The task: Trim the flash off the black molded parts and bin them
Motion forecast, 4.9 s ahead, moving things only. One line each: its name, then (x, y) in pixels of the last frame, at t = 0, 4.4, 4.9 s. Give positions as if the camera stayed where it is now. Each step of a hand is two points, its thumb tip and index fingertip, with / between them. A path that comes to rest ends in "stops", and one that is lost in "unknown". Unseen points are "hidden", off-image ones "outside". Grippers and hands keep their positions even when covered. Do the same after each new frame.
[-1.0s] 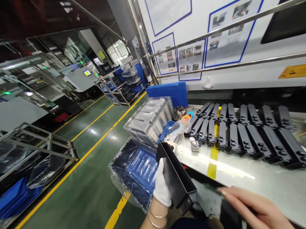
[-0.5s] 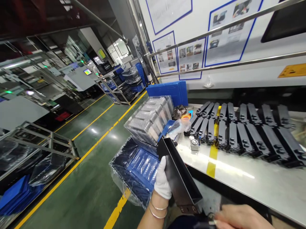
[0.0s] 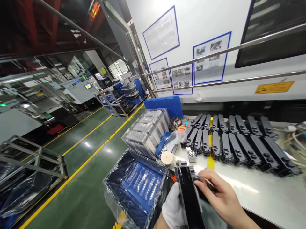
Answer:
slim trimming knife: (206, 182) hidden (200, 189)
left hand: (178, 183)/(194, 182) (172, 181)/(183, 180) (189, 181)/(195, 185)

